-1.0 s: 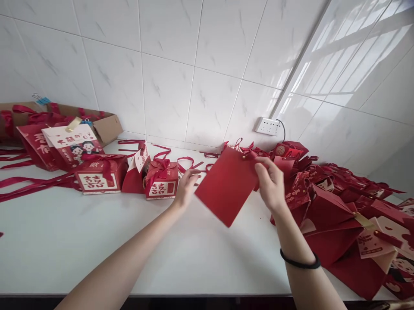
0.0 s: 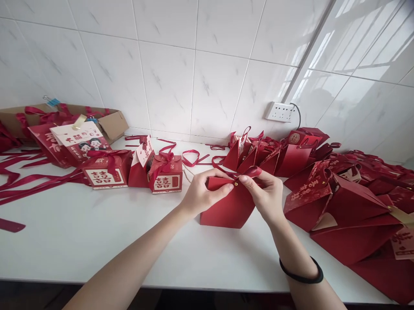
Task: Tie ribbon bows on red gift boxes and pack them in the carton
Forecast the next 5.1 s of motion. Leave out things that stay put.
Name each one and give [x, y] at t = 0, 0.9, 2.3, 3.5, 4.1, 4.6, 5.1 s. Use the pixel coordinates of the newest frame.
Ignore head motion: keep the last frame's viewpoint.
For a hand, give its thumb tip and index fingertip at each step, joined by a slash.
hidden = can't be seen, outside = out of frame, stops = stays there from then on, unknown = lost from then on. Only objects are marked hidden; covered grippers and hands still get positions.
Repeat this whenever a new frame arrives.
plain red gift box with window: [226, 203] [228, 209] [224, 209] [232, 172] [225, 198] [213, 216] [211, 213]
left hand: [232, 185]/[233, 182] [237, 187]/[236, 190] [231, 182]/[231, 183] [229, 180]/[223, 167] [214, 167]/[215, 172] [220, 168]/[219, 174] [220, 166]/[219, 174]
right hand: [239, 175]/[242, 185] [241, 175]/[244, 190] [234, 182]/[234, 185] [227, 185]/[222, 173] [235, 179]/[231, 167] [227, 188]/[220, 173] [226, 189]/[221, 179]

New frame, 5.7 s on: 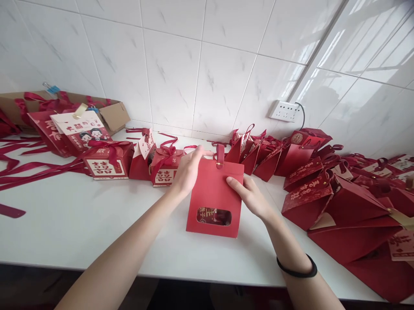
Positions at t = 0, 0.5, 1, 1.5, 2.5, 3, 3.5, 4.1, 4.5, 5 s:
plain red gift box with window: [216, 197] [242, 190] [232, 180] [223, 171] [182, 163] stops
red floral gift box with calligraphy: [306, 201] [306, 201] [306, 201] [306, 201] [306, 201] [306, 201] [304, 200] [295, 188] [225, 180] [220, 205]
left hand: [208, 147]/[214, 159] [215, 161]/[218, 170] [199, 153]/[208, 161] [227, 201]/[219, 210] [216, 186]/[221, 182] [217, 184]/[211, 168] [223, 196]/[231, 194] [223, 196]/[231, 194] [214, 168]/[212, 158] [226, 167]/[225, 168]

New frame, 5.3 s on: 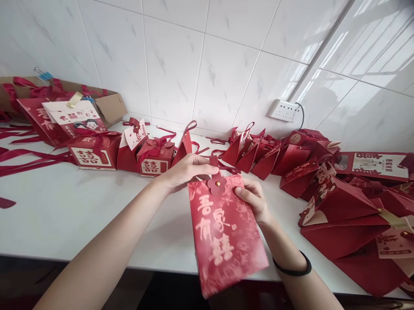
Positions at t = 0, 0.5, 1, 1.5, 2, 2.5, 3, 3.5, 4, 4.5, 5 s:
red floral gift box with calligraphy: [224, 231] [248, 256] [229, 221] [220, 200] [220, 205] stops
left hand: [222, 170]/[221, 178] [220, 187]/[231, 186] [231, 183]/[226, 178] [231, 173]/[227, 176] [232, 171]/[229, 179] [231, 171]/[228, 180] [229, 181]/[231, 178] [227, 180]/[236, 177] [229, 178]/[238, 176] [229, 179]/[238, 177] [230, 179]/[235, 173]
right hand: [235, 188]/[228, 192] [236, 193]/[228, 198] [226, 193]/[228, 197] [234, 177]/[236, 177] [234, 182]/[235, 178] [235, 178]/[234, 180] [236, 178]/[234, 183] stops

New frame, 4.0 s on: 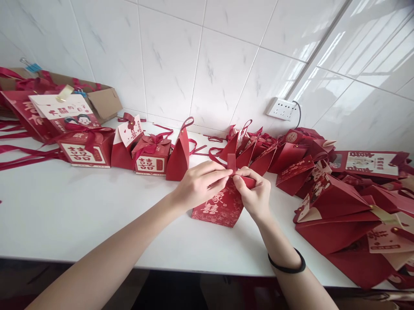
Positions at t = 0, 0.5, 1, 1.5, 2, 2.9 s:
left hand: [226, 176]/[235, 174] [226, 177]/[235, 175] [227, 177]/[232, 171] [228, 181]/[231, 166] [228, 176]/[229, 166] [226, 177]/[224, 170]

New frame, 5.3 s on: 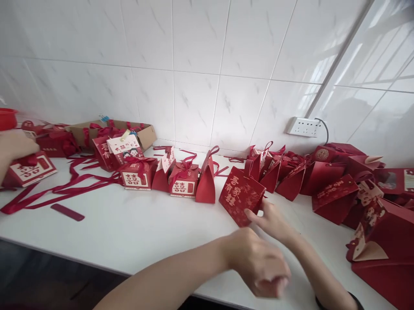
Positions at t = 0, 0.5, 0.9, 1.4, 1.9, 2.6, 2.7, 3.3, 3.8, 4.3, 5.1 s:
red floral gift box with calligraphy: [242, 197] [182, 213] [148, 195] stops
cartoon couple gift box: [365, 226] [365, 226] [365, 226] [365, 226] [379, 233] [330, 205] [330, 210] [264, 181] [270, 199] [253, 181] [256, 228]
left hand: [282, 282]/[276, 281] [295, 303]/[288, 292] [292, 306]/[269, 291] [276, 273]/[267, 280] [272, 262]/[261, 267] [272, 261]/[260, 266] [272, 259]/[260, 265] [237, 184]/[243, 186] [235, 176]/[236, 172] [236, 176]/[234, 184] [244, 180]/[244, 187]
right hand: [248, 211]/[250, 211] [201, 224]/[193, 207] [166, 219]/[180, 226] [385, 224]/[389, 217] [380, 207]/[402, 214] [322, 210]/[334, 201] [323, 202]/[337, 196] [288, 199]/[289, 194] [297, 217]/[294, 203] [257, 206]/[279, 181] [264, 201]/[256, 198]

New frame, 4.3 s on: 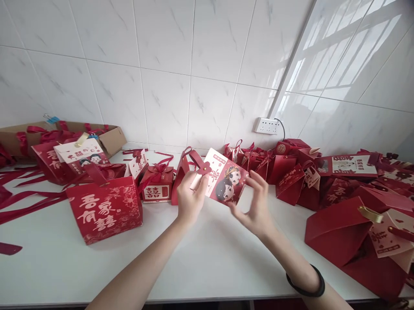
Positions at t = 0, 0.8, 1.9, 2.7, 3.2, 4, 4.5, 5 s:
cartoon couple gift box: [224, 178] [229, 222] [219, 216] [219, 220] stops
left hand: [208, 175]/[207, 183] [216, 179]/[217, 185] [220, 183]/[220, 189] [224, 188]/[224, 196] [225, 193]/[223, 184] [224, 193]/[223, 189] stops
right hand: [229, 201]/[245, 176] [234, 196]/[228, 194] [229, 195]/[224, 194] [230, 194]/[230, 191] [231, 190]/[233, 191] stops

